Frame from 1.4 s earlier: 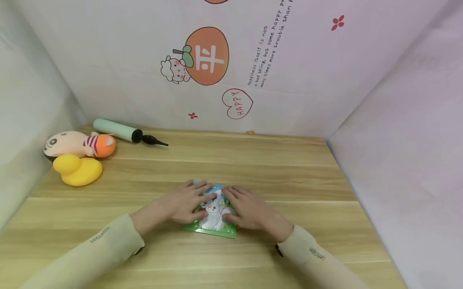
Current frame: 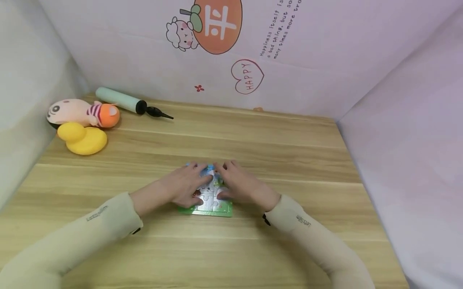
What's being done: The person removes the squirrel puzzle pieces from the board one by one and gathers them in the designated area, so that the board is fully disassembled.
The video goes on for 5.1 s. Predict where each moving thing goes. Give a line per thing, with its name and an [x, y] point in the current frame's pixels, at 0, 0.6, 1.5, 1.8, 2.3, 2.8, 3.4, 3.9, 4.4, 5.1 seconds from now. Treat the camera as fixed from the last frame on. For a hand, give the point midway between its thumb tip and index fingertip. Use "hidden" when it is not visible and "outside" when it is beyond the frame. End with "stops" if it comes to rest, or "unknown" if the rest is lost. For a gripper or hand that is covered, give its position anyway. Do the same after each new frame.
green and blue corner puzzle piece with trees: hidden [223, 176] [222, 174] [223, 174] [222, 173] [222, 174] [227, 170] [246, 165] [269, 170] [298, 169]
right hand: [219, 180] [222, 176] [223, 177] [224, 177] [223, 177] [223, 177] [227, 171] [247, 164] [270, 167] [300, 166]

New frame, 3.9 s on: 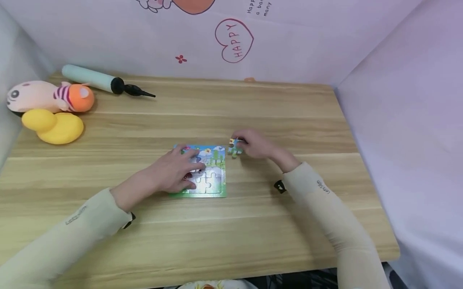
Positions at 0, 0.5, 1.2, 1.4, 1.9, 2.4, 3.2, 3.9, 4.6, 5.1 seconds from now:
green and blue corner puzzle piece with trees: [235, 148] [261, 151] [293, 148] stops
blue sky puzzle piece: [202, 157] [202, 157] [202, 157] [202, 157] [202, 157] [200, 157] [198, 156] [198, 155] [251, 147] [270, 152]
right hand: [238, 145] [264, 147] [296, 144] [289, 140] [211, 154] [206, 156] [205, 158] [206, 159] [256, 145] [279, 150]

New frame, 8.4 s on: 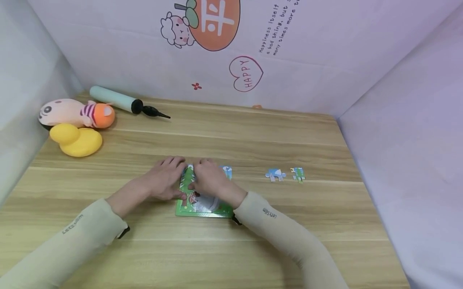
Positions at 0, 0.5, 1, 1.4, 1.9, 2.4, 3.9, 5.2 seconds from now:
green foliage and sky corner puzzle piece: [190, 176] [190, 176] [190, 174] [192, 174] [242, 162] [247, 174] stops
white and green squirrel tail puzzle piece: [222, 191] [222, 191] [222, 191] [222, 191] [222, 191] [222, 191] [219, 192] [252, 178]
left hand: [192, 180] [192, 180] [193, 176] [193, 176] [194, 175] [193, 176] [206, 201] [207, 201]
right hand: [196, 183] [199, 185] [198, 179] [199, 172] [245, 160] [250, 171] [218, 195] [256, 178]

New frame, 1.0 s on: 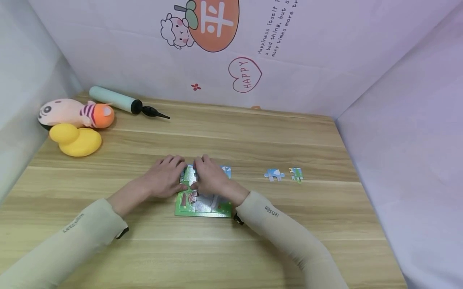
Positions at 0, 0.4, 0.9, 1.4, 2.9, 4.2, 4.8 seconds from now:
green foliage and sky corner puzzle piece: [190, 174] [191, 174] [241, 162] [246, 174] stops
white and green squirrel tail puzzle piece: [221, 190] [221, 190] [221, 190] [221, 190] [218, 191] [251, 178] [305, 198]
left hand: [192, 176] [192, 176] [193, 175] [192, 176] [205, 201] stops
right hand: [197, 179] [198, 172] [243, 160] [249, 171] [217, 195] [255, 177] [307, 197]

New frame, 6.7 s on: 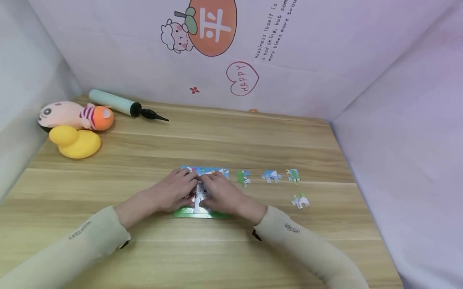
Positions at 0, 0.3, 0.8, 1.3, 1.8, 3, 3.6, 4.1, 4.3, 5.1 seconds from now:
gray squirrel body puzzle piece: [202, 190] [200, 190] [200, 189] [199, 191] [246, 190] [276, 204] [277, 206] stops
left hand: [198, 200] [196, 196] [191, 202] [190, 203] [190, 204] [190, 204] [192, 199] [194, 191] stops
right hand: [203, 191] [203, 192] [202, 191] [204, 191] [248, 185] [279, 199] [233, 189] [192, 194] [191, 194] [200, 191]

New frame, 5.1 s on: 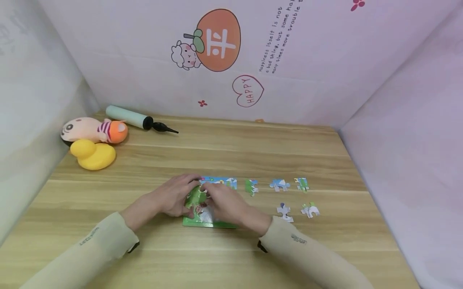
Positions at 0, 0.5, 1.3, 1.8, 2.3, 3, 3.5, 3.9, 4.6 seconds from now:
green puzzle piece with squirrel face: [198, 197] [245, 203] [250, 210] [250, 210] hidden hidden [257, 210] stops
gray and green corner puzzle piece: [225, 216] [225, 216] [225, 216] [225, 216] [225, 216] [223, 216] [222, 215] [225, 218] [296, 231]
left hand: [203, 199] [203, 200] [202, 200] [212, 209] [208, 214] stops
right hand: [208, 198] [248, 201] [254, 210] [255, 206] [228, 209] [225, 214] [224, 216] [229, 215] [301, 231]

